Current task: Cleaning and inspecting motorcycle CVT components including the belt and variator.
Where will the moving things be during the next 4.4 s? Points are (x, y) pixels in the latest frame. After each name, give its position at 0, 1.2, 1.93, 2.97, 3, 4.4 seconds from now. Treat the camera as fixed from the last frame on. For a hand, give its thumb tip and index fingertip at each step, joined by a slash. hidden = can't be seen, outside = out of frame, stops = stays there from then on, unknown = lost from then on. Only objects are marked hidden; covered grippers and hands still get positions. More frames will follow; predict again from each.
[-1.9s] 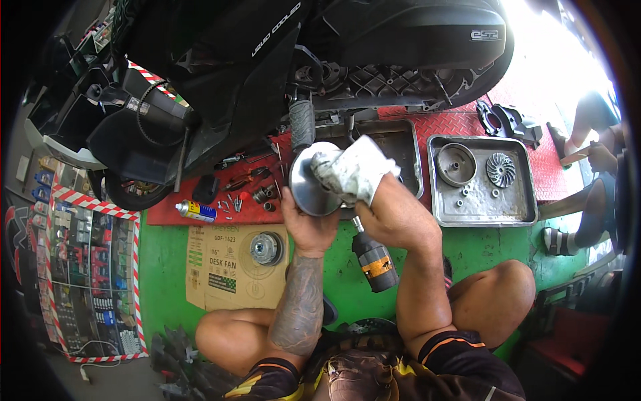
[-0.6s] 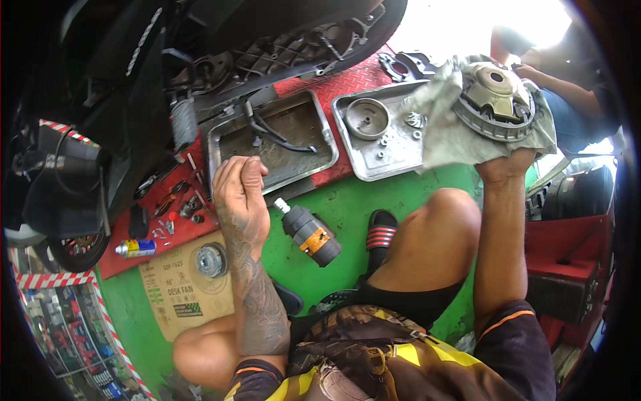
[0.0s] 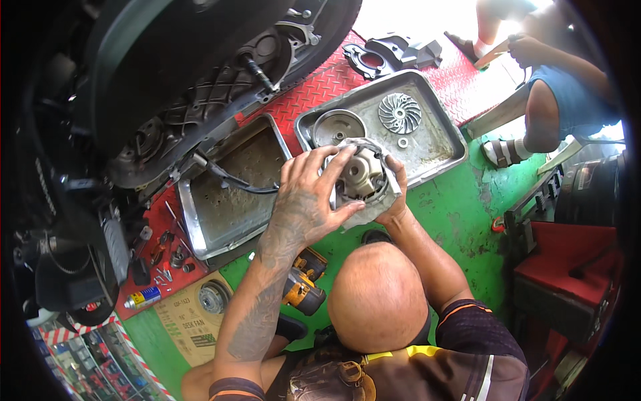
dirty white rag: (379, 204) (394, 188) (391, 155) (399, 166) (399, 166) (423, 180)
metal variator pulley: (362, 175) (377, 168) (378, 174) (385, 173) (385, 173) (403, 162)
metal variator ramp plate: (359, 172) (375, 168) (378, 174) (377, 172) (377, 171) (353, 176)
left hand: (358, 206)/(351, 151) (367, 195)/(370, 169) (371, 199)/(373, 175) (378, 195)/(367, 173) (378, 196)/(368, 174) (334, 198)/(331, 168)
right hand: (396, 154)/(355, 146) (424, 162)/(366, 146) (419, 169)/(366, 150) (409, 162)/(373, 153) (408, 163)/(374, 154) (444, 159)/(409, 138)

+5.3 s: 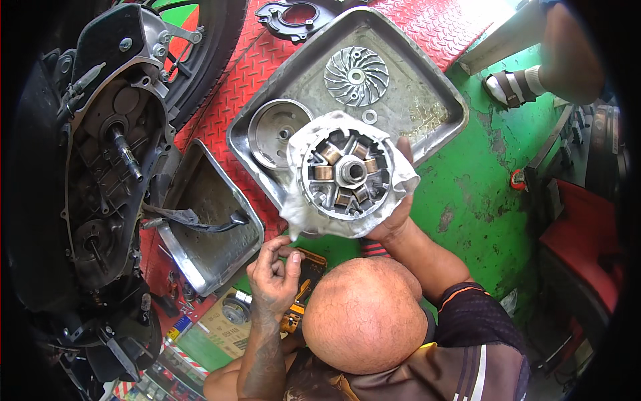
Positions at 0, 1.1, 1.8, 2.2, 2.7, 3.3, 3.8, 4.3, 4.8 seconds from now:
dirty white rag: (316, 213) (318, 209) (400, 121) (379, 112) (402, 124) (419, 69) (304, 200) (414, 113) (431, 103)
metal variator pulley: (349, 172) (358, 170) (368, 139) (333, 134) (364, 89) (358, 119) stops
left hand: (295, 253)/(287, 244) (304, 251)/(291, 224) (273, 240)/(281, 241) (262, 251)/(267, 243) (242, 250)/(247, 242) (250, 251)/(254, 244) (262, 227)/(271, 193) (373, 156)/(360, 100) (386, 148)/(373, 83)
right hand: (406, 140)/(340, 130) (410, 140)/(352, 129) (388, 133)/(375, 124) (356, 141)/(372, 99) (444, 62)/(416, 56) (422, 50)/(423, 50) (352, 212)/(316, 168) (398, 139)/(399, 118) (413, 104)/(419, 86)

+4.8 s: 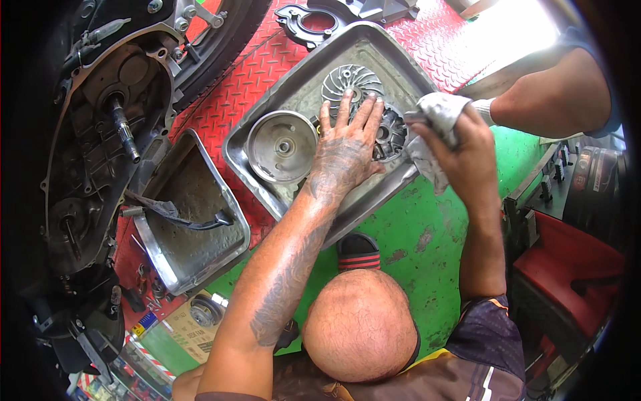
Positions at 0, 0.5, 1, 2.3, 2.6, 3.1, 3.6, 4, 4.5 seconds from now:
dirty white rag: (435, 130) (423, 112) (257, 254) (221, 308) (222, 304) (225, 301) stops
variator roller weight: hidden hidden hidden (339, 213) (339, 213) (350, 207) (361, 201) (369, 197) (372, 196)
left hand: (380, 166)/(380, 103) (289, 237)/(267, 203) (237, 258)/(230, 236) (219, 321)/(207, 304) (221, 317)/(211, 301) (225, 314)/(213, 298) stops
right hand: (418, 129)/(426, 113) (423, 94)/(423, 90) (342, 133)/(334, 120) (355, 192)/(299, 154) (357, 182)/(325, 166) (360, 200)/(325, 171) (331, 216)/(318, 184) (338, 212)/(322, 185) (340, 209)/(329, 183)

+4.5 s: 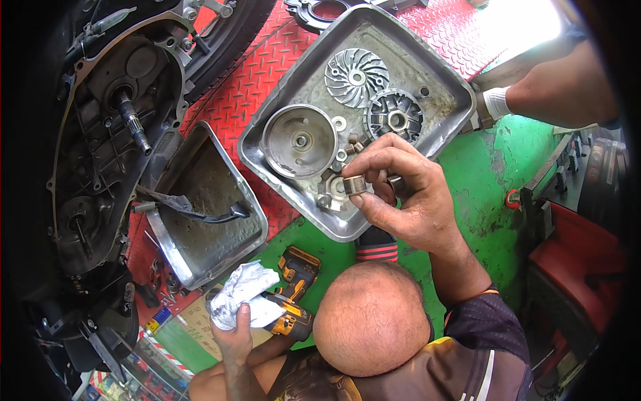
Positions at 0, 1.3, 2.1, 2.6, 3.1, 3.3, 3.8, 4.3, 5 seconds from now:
variator roller weight: (354, 184) (392, 60) (392, 71) stops
variator roller weight: (397, 184) hidden hidden (435, 99) stops
variator roller weight: hidden hidden hidden (362, 140) (367, 161) (370, 165) (359, 186) (360, 194) (397, 107)
variator roller weight: hidden hidden hidden (361, 154) (363, 182) (362, 185) (372, 185) (381, 185) hidden
variator roller weight: hidden hidden hidden (373, 162) (361, 197) (360, 201) hidden hidden hidden
right hand: (362, 198)/(351, 171) (396, 65)/(392, 52) (367, 146)/(350, 149) (376, 147)/(356, 125) (392, 154)/(332, 166) (390, 161)/(332, 168) (354, 200)/(335, 167) (368, 206)/(358, 178) (400, 117)/(406, 100)

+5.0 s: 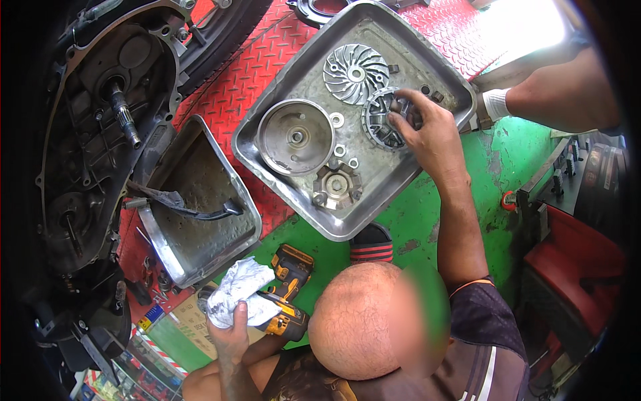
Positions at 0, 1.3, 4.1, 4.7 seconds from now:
variator roller weight: hidden (356, 163) (381, 120) (376, 123)
variator roller weight: hidden (383, 163) hidden (367, 168)
right hand: (400, 115)/(406, 98) (358, 179)/(355, 156) (385, 130)/(389, 108) (377, 172)/(380, 132)

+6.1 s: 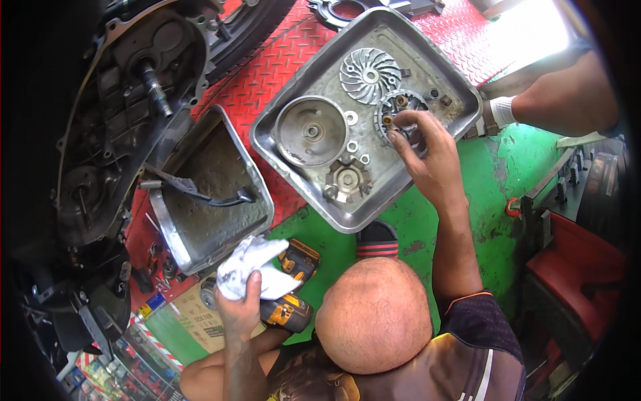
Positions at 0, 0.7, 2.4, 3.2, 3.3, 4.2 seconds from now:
dirty white rag: (252, 269) (401, 233) (446, 111) (309, 160) (320, 152) (388, 124)
metal variator ramp plate: (348, 179) (346, 192) hidden (302, 174) (311, 158) (364, 123)
left hand: (254, 275)/(244, 259) (341, 220)/(321, 200) (321, 248)/(320, 244) (282, 194)/(300, 193) (268, 193)/(288, 193) (280, 248)/(297, 258)
right hand: (395, 138)/(398, 126) (420, 206)/(405, 187) (428, 82)/(416, 92) (313, 161)/(304, 154) (319, 148)/(308, 146) (385, 110)/(368, 107)

